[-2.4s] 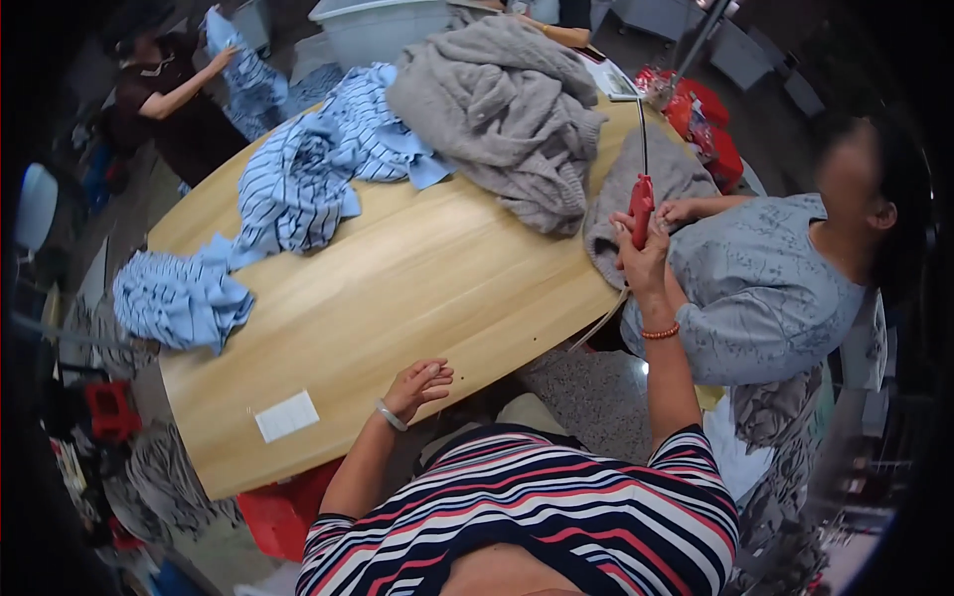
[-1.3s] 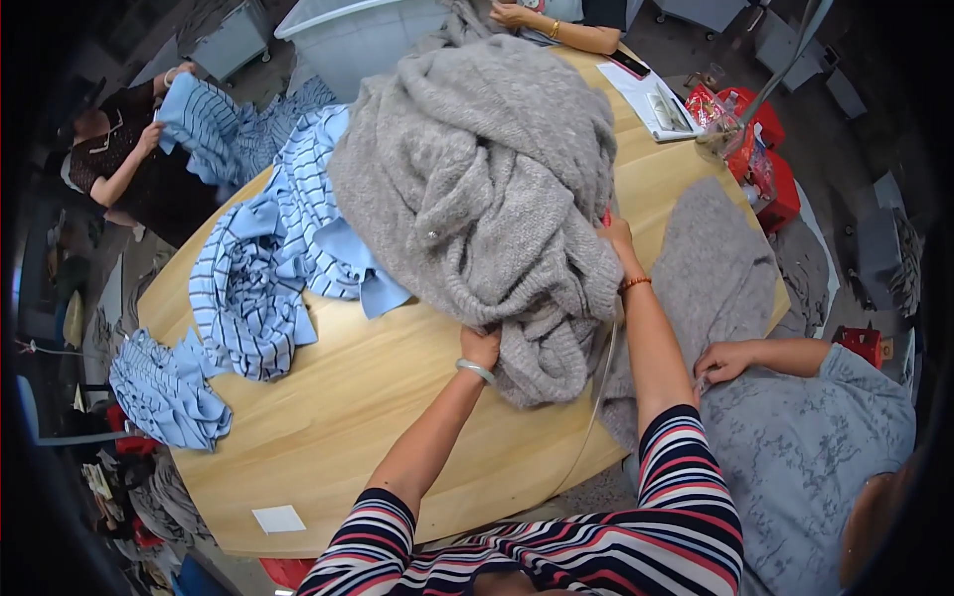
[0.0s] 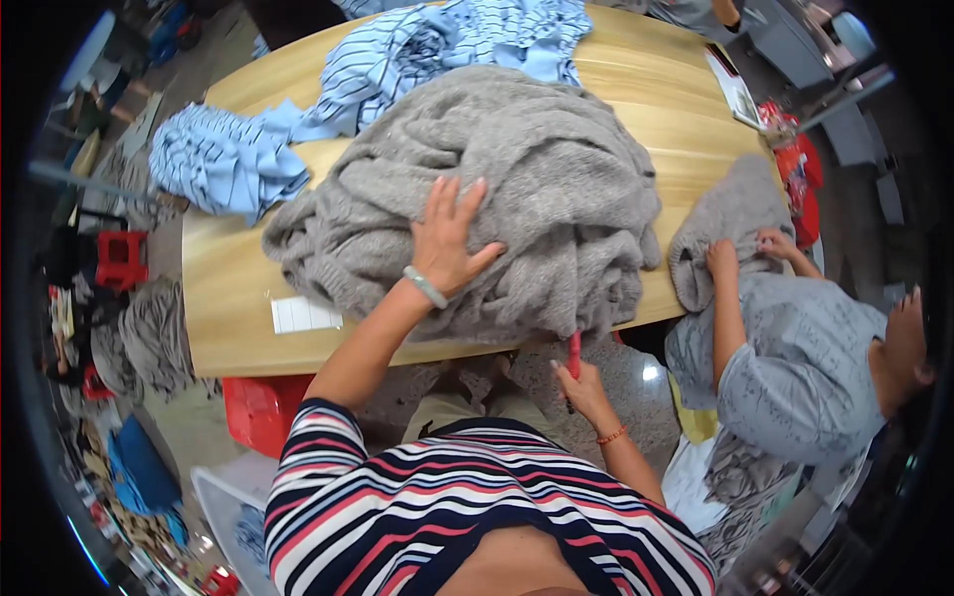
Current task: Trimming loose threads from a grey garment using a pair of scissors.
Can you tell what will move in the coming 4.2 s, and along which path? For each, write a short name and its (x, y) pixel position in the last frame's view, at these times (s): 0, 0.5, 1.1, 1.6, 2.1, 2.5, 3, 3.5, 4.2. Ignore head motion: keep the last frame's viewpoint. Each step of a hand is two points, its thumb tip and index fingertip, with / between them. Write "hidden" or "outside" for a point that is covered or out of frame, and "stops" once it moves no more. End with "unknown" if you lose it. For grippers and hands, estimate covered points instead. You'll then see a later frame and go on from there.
red-handled trimming tool: (575, 346) (658, 386) (543, 137) (640, 153) (629, 119) (711, 144) (740, 108) (740, 147) (644, 213)
pile of grey knit cardigans: (477, 209) (489, 226) (418, 232) stops
grey knit cardigan: hidden (652, 107) (652, 107) (652, 107) (652, 107) (652, 107) (637, 115) (473, 175) (506, 207)
grey knit cardigan: hidden (536, 213) (423, 199) (499, 196) (559, 173) (633, 141) hidden hidden hidden
left hand: (491, 243)/(477, 182) (481, 288)/(444, 244) (288, 212)/(282, 200) (398, 278)/(406, 267) (445, 203)/(439, 171) (557, 147)/(559, 103) (709, 153)/(700, 127) (347, 109)/(389, 47) (404, 300)/(402, 276)
right hand: (554, 364)/(559, 380) (650, 409)/(653, 413) (562, 192)/(571, 173) (641, 204)/(639, 194) (639, 162)/(642, 155) (687, 163)/(708, 165) (747, 150)/(742, 135) (713, 198)/(726, 162) (634, 267)/(639, 248)

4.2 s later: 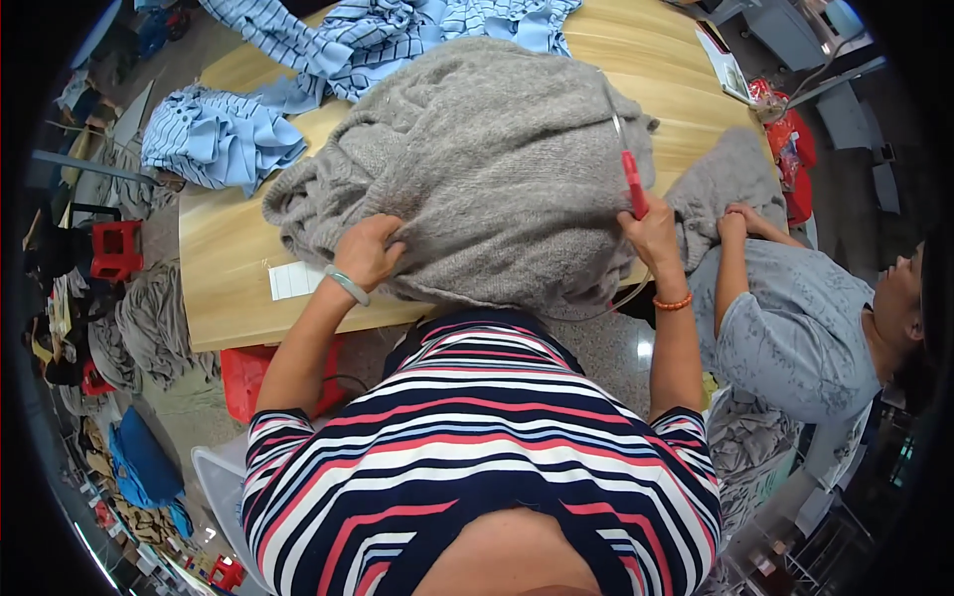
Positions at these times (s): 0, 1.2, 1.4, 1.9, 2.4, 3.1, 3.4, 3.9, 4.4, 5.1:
red-handled trimming tool: (629, 161) (618, 245) (589, 233) (532, 215) (496, 182) (511, 200) (533, 199) (608, 158) (637, 122) (577, 82)
grey knit cardigan: (499, 171) (521, 161) (520, 159) (509, 163) (504, 158) (505, 158) (509, 159) (505, 182) (536, 178) (540, 175)
left hand: (403, 244)/(401, 221) (508, 214)/(512, 168) (499, 205)/(499, 160) (392, 139)/(371, 107) (392, 121)/(387, 92) (402, 160)/(412, 140) (431, 136)/(420, 104) (470, 271)/(469, 258) (539, 218)/(542, 206) (611, 216)/(628, 193)
right hand: (622, 211)/(627, 194) (636, 270)/(636, 254) (612, 262)/(618, 252) (559, 244)/(545, 213) (523, 208)/(515, 183) (544, 232)/(540, 208) (560, 232)/(557, 207) (619, 192)/(612, 165) (638, 158)/(635, 136) (586, 107)/(595, 98)

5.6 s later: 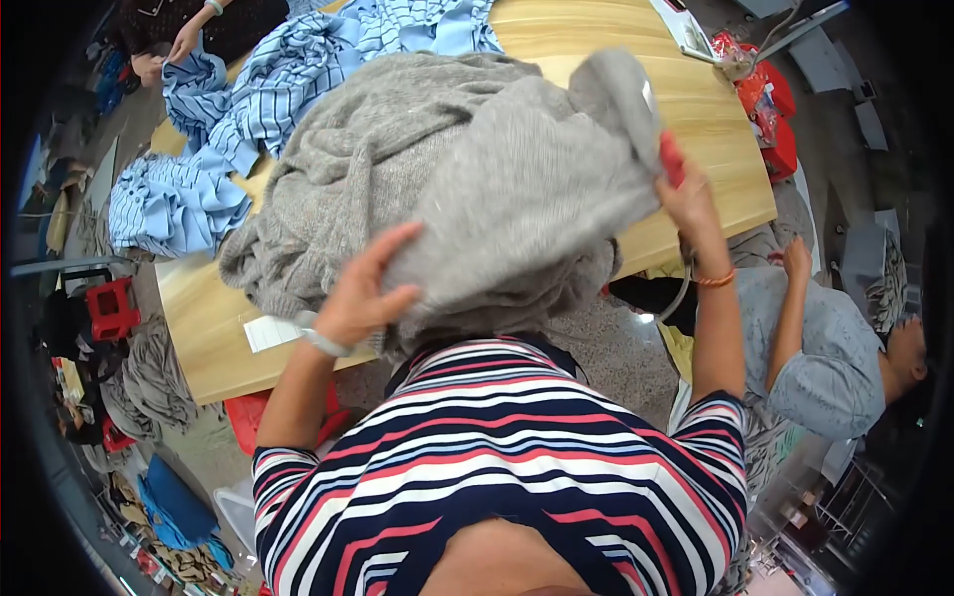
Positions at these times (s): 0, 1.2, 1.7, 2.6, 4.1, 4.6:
red-handled trimming tool: (668, 148) (551, 280) (527, 320) (524, 373) (692, 335) (689, 333)
grey knit cardigan: (522, 194) (495, 221) (478, 245) (475, 256) (753, 298) (740, 124)
left hand: (417, 283)/(418, 223) (463, 197)/(471, 197) (446, 240)/(444, 241) (451, 275)/(447, 273) (657, 268)/(672, 258) (738, 243)/(756, 219)
right hand: (658, 169)/(666, 146) (550, 309)/(564, 292) (532, 349)/(545, 331) (532, 394)/(544, 374) (673, 346)/(685, 325) (676, 336)/(687, 319)

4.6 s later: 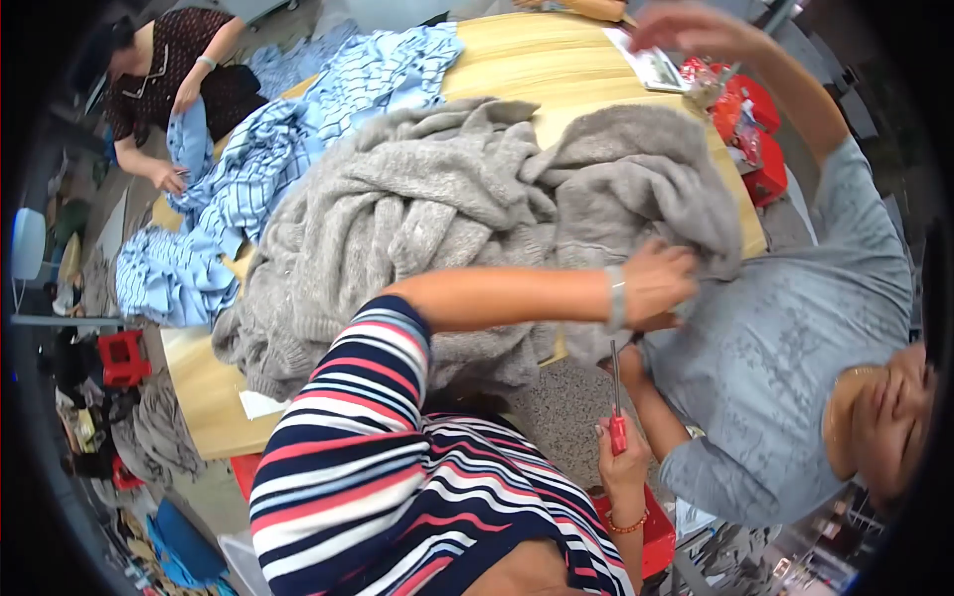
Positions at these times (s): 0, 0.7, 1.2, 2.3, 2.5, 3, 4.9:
red-handled trimming tool: (617, 425) (527, 295) (522, 330) (505, 316) (515, 320) (514, 355) (473, 426)
grey knit cardigan: (634, 201) (613, 209) stops
grey knit cardigan: (425, 194) (359, 258) (411, 260) (434, 214) (424, 229) (430, 243) (417, 267)
left hand: (668, 326)/(691, 293) (311, 397)/(331, 372) (426, 262)/(443, 233) (429, 235)/(430, 234) (436, 261)/(440, 255) (439, 306)/(442, 296) (421, 315)/(427, 312)
right hand: (600, 429)/(616, 409) (520, 321)/(535, 319) (521, 356)/(533, 352) (512, 335)/(516, 318) (523, 342)/(524, 323) (522, 376)/(526, 359) (487, 445)/(490, 427)

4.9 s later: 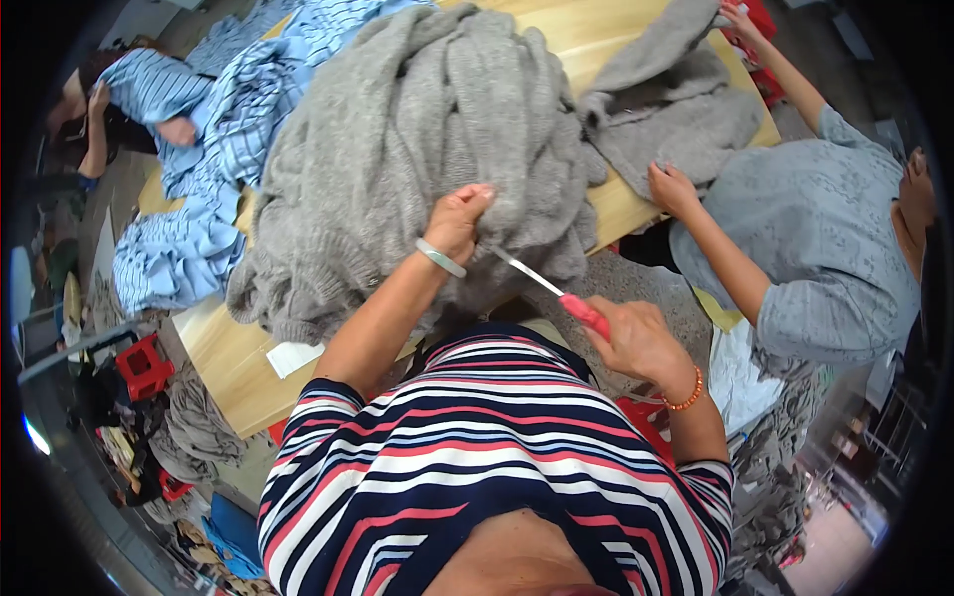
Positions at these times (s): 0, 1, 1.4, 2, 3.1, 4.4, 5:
red-handled trimming tool: (572, 305) (472, 251) (457, 272) (457, 313) (478, 316) (538, 272) (633, 220)
grey knit cardigan: (477, 142) (417, 142) (395, 144) (389, 158) (411, 154) (472, 104) (509, 77)
left hand: (490, 191)/(495, 188) (364, 182)/(360, 171) (353, 215)/(341, 198) (348, 261)/(333, 240) (367, 285)/(359, 252) (381, 209)/(378, 172) (443, 143)/(446, 124)
right hand: (592, 325)/(592, 305) (494, 283)/(491, 258) (476, 289)/(472, 270) (476, 329)/(470, 309) (500, 336)/(488, 315) (560, 296)/(557, 271) (637, 241)/(638, 217)

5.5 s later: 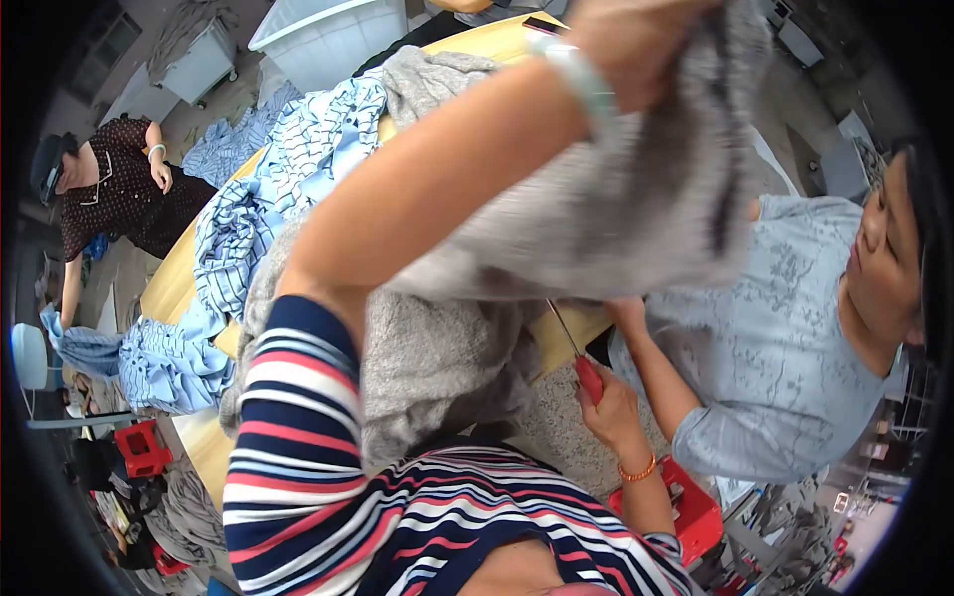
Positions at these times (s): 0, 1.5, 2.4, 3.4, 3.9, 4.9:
red-handled trimming tool: (584, 368) (479, 373) (496, 392) (514, 388) (483, 373) (424, 458)
grey knit cardigan: (626, 194) (575, 216) stops
grey knit cardigan: hidden (292, 328) (333, 311) (409, 286) (396, 286) (364, 328)
left hand: outside (190, 427)/(185, 412) (292, 333)/(305, 325) (429, 289)/(432, 281) (416, 297)/(423, 283) (378, 355)/(383, 347)
right hand: (583, 387)/(587, 367) (477, 392)/(479, 367) (496, 411)/(496, 387) (519, 410)/(523, 390) (493, 400)/(497, 381) (439, 476)/(442, 457)

